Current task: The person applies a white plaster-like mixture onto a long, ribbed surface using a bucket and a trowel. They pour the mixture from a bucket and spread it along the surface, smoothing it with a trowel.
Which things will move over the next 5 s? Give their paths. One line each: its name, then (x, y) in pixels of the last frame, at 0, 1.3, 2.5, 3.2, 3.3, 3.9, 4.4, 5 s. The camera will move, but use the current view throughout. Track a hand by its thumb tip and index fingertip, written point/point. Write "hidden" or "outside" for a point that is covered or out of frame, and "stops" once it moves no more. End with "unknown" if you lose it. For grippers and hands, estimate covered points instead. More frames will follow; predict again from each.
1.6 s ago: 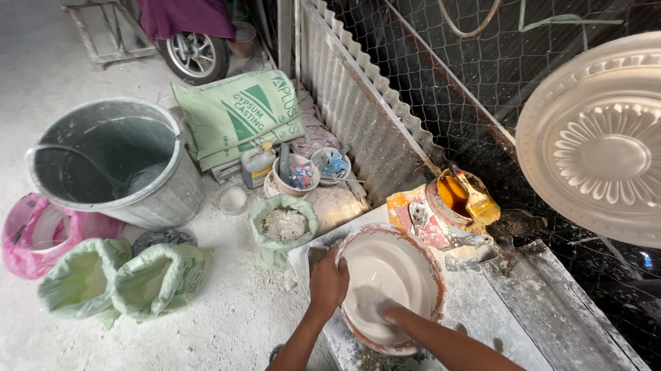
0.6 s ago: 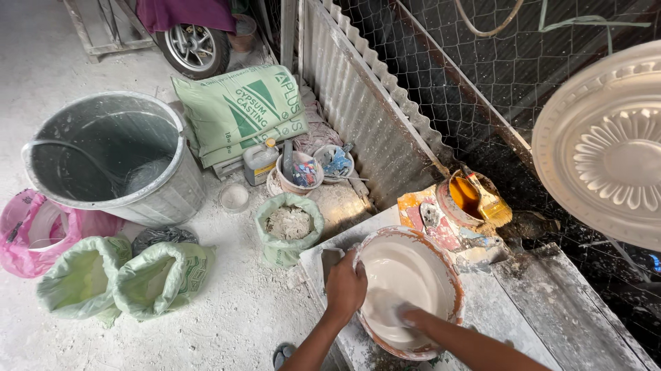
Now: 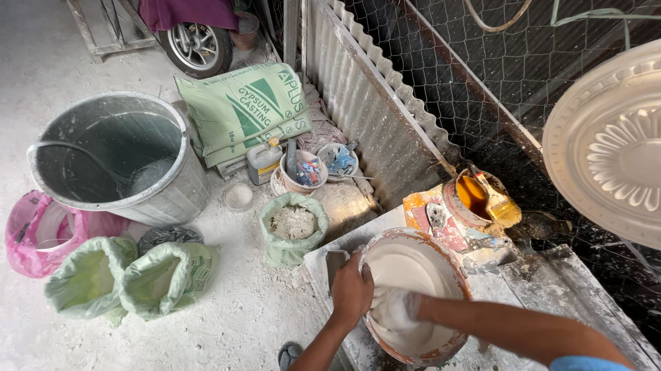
orange plastic bucket: (413, 296) (413, 284) (411, 289) (401, 292) (397, 285) (398, 278) (427, 311) (430, 333)
left hand: (367, 266)/(362, 251) (370, 260)/(363, 245) (368, 263)/(364, 248) (361, 263)/(358, 246) (356, 265)/(350, 248) (371, 243)/(359, 237) (403, 288)/(390, 297) (411, 327)/(403, 334)
right hand: (388, 311)/(393, 309) (408, 272)/(412, 267) (389, 307)/(390, 312) (410, 295)/(411, 288) (436, 288)/(433, 284) (443, 300)/(445, 304) (460, 330)/(462, 336) (462, 344)/(461, 335)

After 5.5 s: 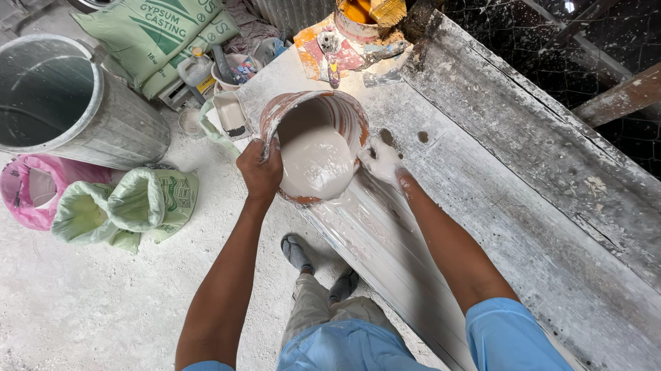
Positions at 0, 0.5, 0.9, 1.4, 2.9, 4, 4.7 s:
orange plastic bucket: (314, 146) (332, 155) (388, 187) (542, 313) outside outside outside
left hand: (275, 140)/(272, 144) (300, 159)/(297, 159) (368, 205)/(366, 204) (543, 360)/(546, 366) outside outside outside
right hand: (360, 154)/(368, 154) (376, 166)/(384, 169) (421, 197)/(419, 194) (560, 318)/(550, 307) outside outside outside

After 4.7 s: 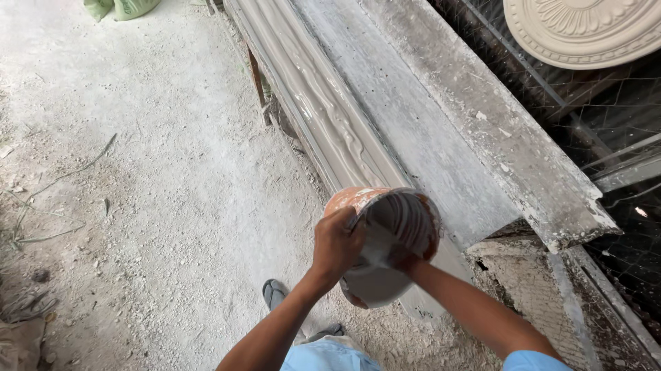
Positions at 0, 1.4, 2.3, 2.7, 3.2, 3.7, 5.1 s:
orange plastic bucket: (382, 242) (327, 147) (223, 51) (209, 15) outside outside outside
left hand: (362, 224)/(350, 227) (284, 156)/(283, 171) (185, 56)/(180, 66) (175, 21)/(174, 26) outside outside outside
right hand: (360, 223)/(359, 226) (468, 238)/(460, 237) (363, 89)/(363, 99) (328, 54)/(326, 61) (279, 30)/(278, 34) (232, 19)/(236, 24) (301, 30)/(292, 35)

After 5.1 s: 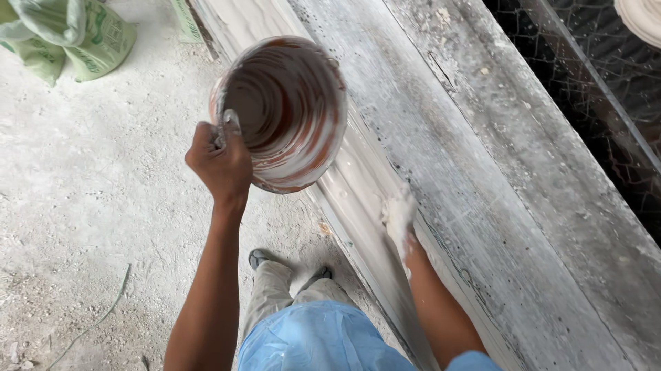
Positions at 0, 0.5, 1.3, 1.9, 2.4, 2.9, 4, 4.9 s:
orange plastic bucket: (279, 114) (292, 133) (257, 73) (226, 65) (219, 59) (205, 21) (116, 45) outside
left hand: (229, 118)/(224, 150) (251, 125)/(246, 139) (219, 74)/(207, 89) (189, 70)/(183, 83) (191, 77)/(183, 80) (197, 83)/(188, 79) (100, 82)/(104, 95) outside
right hand: (407, 187)/(396, 201) (263, 104)/(268, 104) (257, 91)/(263, 78) (240, 76)/(244, 65) (269, 71)/(273, 64) (301, 60)/(301, 61) (325, 108)/(316, 113) outside/(214, 8)

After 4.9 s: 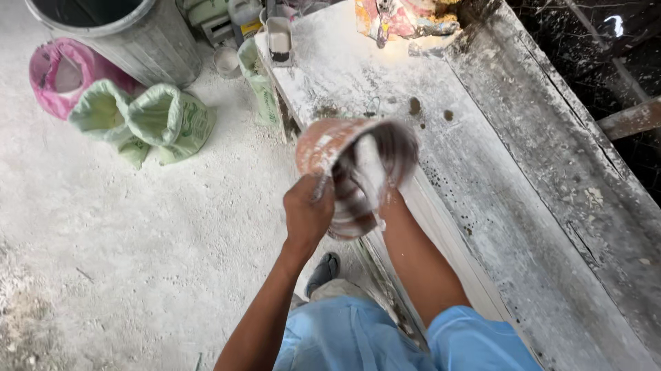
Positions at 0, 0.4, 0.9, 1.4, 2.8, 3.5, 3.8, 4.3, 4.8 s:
orange plastic bucket: (356, 175) (369, 153) (369, 106) outside outside stops
dark red flat scraper: (393, 22) (393, 22) (393, 22) (393, 22) (376, 33) (409, 3) (397, 38) (360, 119) (324, 168)
left hand: (328, 183)/(326, 180) (350, 156)/(348, 144) (338, 120)/(333, 130) (259, 20)/(258, 19) (389, 50)/(387, 50) (408, 23)/(413, 15) (376, 36)/(378, 28) (312, 138)/(333, 140) (289, 147)/(313, 157)
right hand: (342, 154)/(346, 159) (361, 148)/(369, 157) (351, 149)/(345, 163) (407, 188)/(397, 195) (425, 224)/(420, 224) (440, 198)/(432, 200) (453, 209)/(444, 208) (425, 153)/(419, 143) (353, 166)/(355, 164)

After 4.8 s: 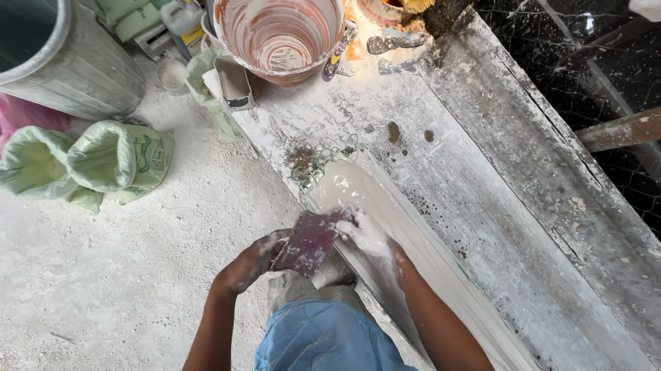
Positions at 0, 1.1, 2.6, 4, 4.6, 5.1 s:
dark red flat scraper: (309, 242) (321, 168) (323, 174) (372, 213) (423, 260) (501, 358)
left hand: (269, 236)/(296, 235) (328, 196)/(331, 177) (335, 207)/(334, 178) (375, 240)/(371, 215) (417, 280)/(411, 258) (489, 364)/(476, 339)
right hand: (337, 223)/(338, 219) (328, 219)/(331, 208) (348, 191)/(350, 179) (373, 237)/(362, 224) (395, 266)/(399, 251) (447, 321)/(451, 306)

